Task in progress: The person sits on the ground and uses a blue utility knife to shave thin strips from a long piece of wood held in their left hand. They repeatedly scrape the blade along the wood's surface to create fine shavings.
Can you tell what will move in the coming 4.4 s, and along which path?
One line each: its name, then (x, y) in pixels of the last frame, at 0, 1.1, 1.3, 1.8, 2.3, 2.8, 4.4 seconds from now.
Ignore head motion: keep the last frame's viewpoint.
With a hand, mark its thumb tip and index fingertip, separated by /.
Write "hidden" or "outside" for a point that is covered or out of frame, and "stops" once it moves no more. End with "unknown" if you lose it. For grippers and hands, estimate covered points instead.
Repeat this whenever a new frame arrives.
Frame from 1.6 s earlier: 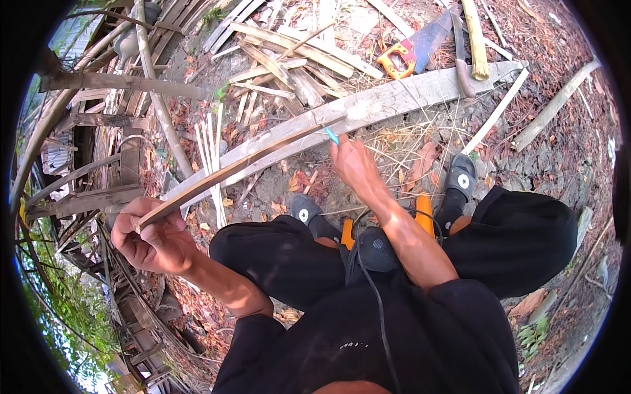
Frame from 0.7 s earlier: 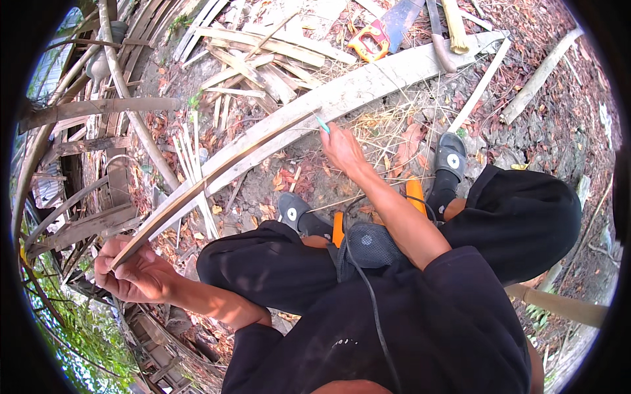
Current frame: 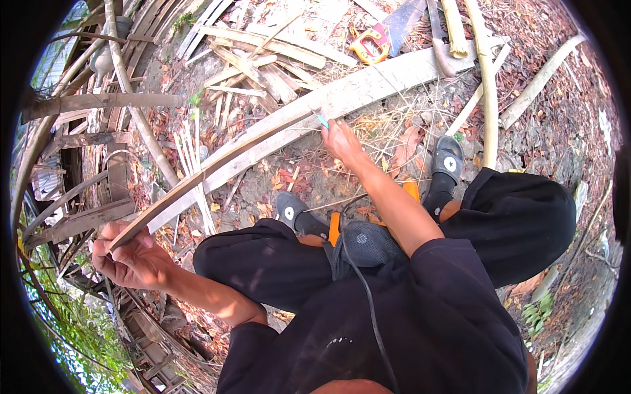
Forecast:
blue utility knife: (322, 121) (331, 122) (336, 120) (313, 122) (333, 120) stops
left hand: (114, 257)/(104, 236) (111, 258)/(103, 225) (118, 267)/(105, 238) (120, 275)/(108, 245) (117, 268)/(104, 237) (113, 275)/(100, 245) (108, 253)/(98, 224)
right hand: (322, 128)/(329, 131) (329, 128)/(339, 133) (335, 125)/(343, 134) (318, 125)/(326, 134) (327, 122)/(336, 130) (334, 123)/(342, 132) (333, 121)/(343, 130)

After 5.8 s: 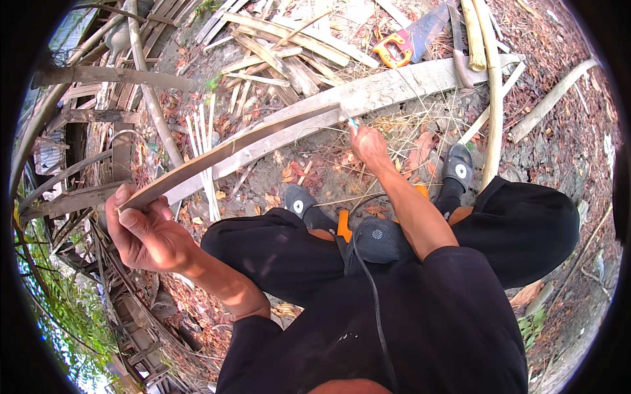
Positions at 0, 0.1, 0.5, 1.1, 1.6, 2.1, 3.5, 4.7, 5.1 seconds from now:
blue utility knife: (352, 123) (373, 141) (329, 123) (347, 124) (312, 140) (302, 144) (315, 130) (315, 119) (312, 133)
long narrow brown bamboo strip: (227, 150) (226, 163) (232, 159) (237, 166) (218, 168) (235, 163) (227, 152) (231, 148) (233, 161)
left hand: (120, 224)/(114, 196) (130, 235)/(124, 206) (123, 235)/(113, 207) (146, 257)/(138, 216) (139, 249)/(133, 216) (137, 256)/(125, 218) (105, 238)/(110, 204) (108, 240)/(99, 208) (121, 259)/(113, 221)
right hand: (348, 132)/(357, 141) (367, 134)/(376, 144) (331, 125)/(339, 133) (346, 124)/(352, 137) (317, 152)/(331, 164) (301, 148)/(313, 156) (317, 134)/(330, 146) (318, 123)/(334, 135) (317, 136)/(330, 145)

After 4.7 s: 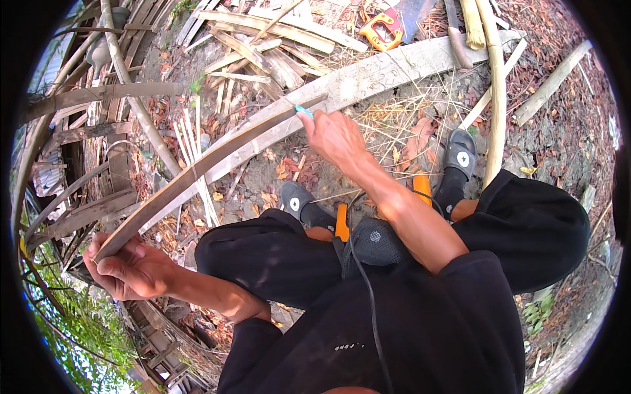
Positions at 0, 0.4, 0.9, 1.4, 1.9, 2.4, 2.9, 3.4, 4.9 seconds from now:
blue utility knife: (304, 112) (301, 129) (330, 109) (347, 118) (327, 108) (340, 106) (336, 108) (340, 102) (296, 101)
long narrow brown bamboo strip: (207, 162) (210, 179) (216, 174) (216, 168) (205, 180) (215, 176) (213, 168) (223, 147) (209, 188)
left hand: (99, 278)/(87, 245) (114, 295)/(101, 259) (108, 295)/(100, 259) (109, 300)/(99, 261) (112, 281)/(103, 245) (117, 272)/(121, 237) (115, 270)/(115, 237) (131, 267)/(134, 231) (121, 295)/(116, 264)
right hand: (306, 118)/(326, 128) (306, 133)/(322, 140) (330, 114)/(340, 124) (342, 118)/(352, 130) (335, 110)/(345, 121) (334, 101)/(343, 108) (341, 114)/(351, 118) (335, 108)/(345, 116) (296, 111)/(312, 124)

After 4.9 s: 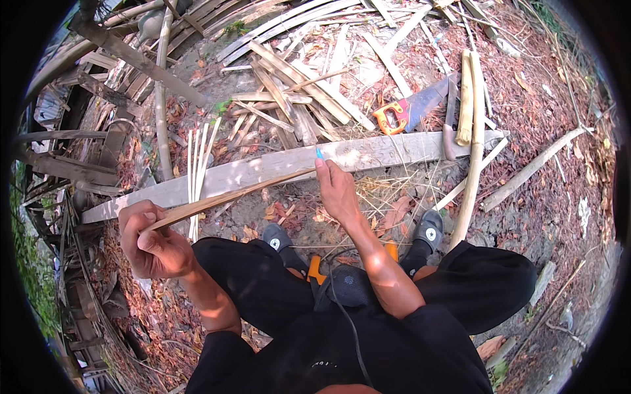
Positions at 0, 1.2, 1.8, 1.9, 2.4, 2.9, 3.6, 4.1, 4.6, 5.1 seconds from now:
blue utility knife: (319, 155) (320, 167) (332, 176) (339, 173) (362, 166) (366, 179) (368, 181) (370, 181) (377, 179) (381, 177)
long narrow brown bamboo strip: (237, 193) (228, 191) (230, 187) (239, 181) (187, 185) (148, 178) (178, 181) stops
wide bamboo slat: (271, 98) (271, 98) (271, 98) (271, 98) (271, 98) (271, 98) (271, 98) (271, 98) (271, 98) (283, 92)
left hand: (145, 238)/(144, 211) (147, 224)/(151, 200) (146, 226)/(154, 206) (146, 220)/(157, 205) (92, 213)/(95, 213) (157, 257)/(159, 253) (174, 243)/(167, 245) (248, 127)/(252, 113) (291, 131)/(292, 110) (302, 91)/(302, 82)
right hand: (319, 162)/(324, 177) (327, 172)/(335, 182) (333, 175)/(340, 187) (333, 172)/(339, 185) (365, 162)/(358, 188) (372, 174)/(368, 197) (372, 178)/(369, 201) (373, 180)/(368, 202) (381, 179)/(372, 199) (384, 176)/(373, 196)

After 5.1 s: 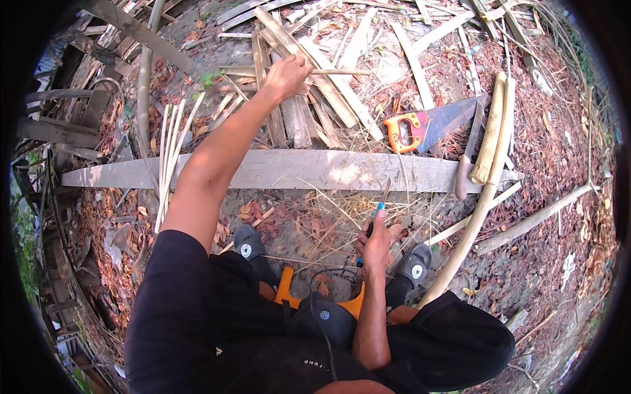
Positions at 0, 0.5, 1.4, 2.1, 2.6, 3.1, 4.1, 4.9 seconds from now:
blue utility knife: (380, 210) (375, 208) (332, 197) (370, 182) (558, 241) (489, 197) (268, 205) (558, 241)
wide bamboo slat: (281, 75) outside (281, 184) (322, 180) (194, 123) (210, 110) (238, 167) (209, 139)
right hand: (384, 211)/(365, 230) (385, 211)/(366, 226) (267, 205)/(286, 194) (331, 177)/(336, 178) (564, 211)/(555, 195) (480, 187)/(470, 186) (231, 207)/(236, 197) (561, 199)/(549, 187)

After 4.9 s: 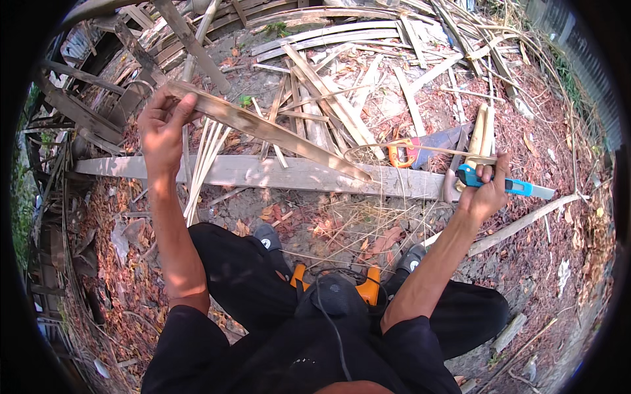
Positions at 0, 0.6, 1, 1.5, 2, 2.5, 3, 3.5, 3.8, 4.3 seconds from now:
blue utility knife: (511, 185) (523, 212) (365, 203) (316, 212) (309, 207) (340, 193) (347, 168) (333, 184) (381, 223) (301, 183)
wide bamboo slat: (268, 131) (170, 62) (305, 159) (298, 169) (301, 177) (321, 178) (301, 149) (309, 158) (311, 143) (285, 155)
thin flexible bamboo sliver: (429, 149) (423, 228) (412, 282) stops
left hand: (190, 99)/(192, 89) (67, 151)/(68, 142) (269, 156)/(267, 146) (267, 169)/(264, 158) (278, 178)/(271, 167) (307, 170)/(308, 162) (274, 139)/(275, 127) (276, 152)/(280, 142) (254, 127)/(256, 118) (254, 143)/(250, 128)
right hand: (502, 155)/(494, 151) (525, 201)/(521, 201) (356, 215)/(358, 203) (305, 223)/(316, 222) (302, 216)/(315, 218) (333, 205)/(342, 205) (341, 185)/(341, 195) (331, 196)/(340, 201) (364, 206)/(365, 213) (302, 191)/(309, 201)

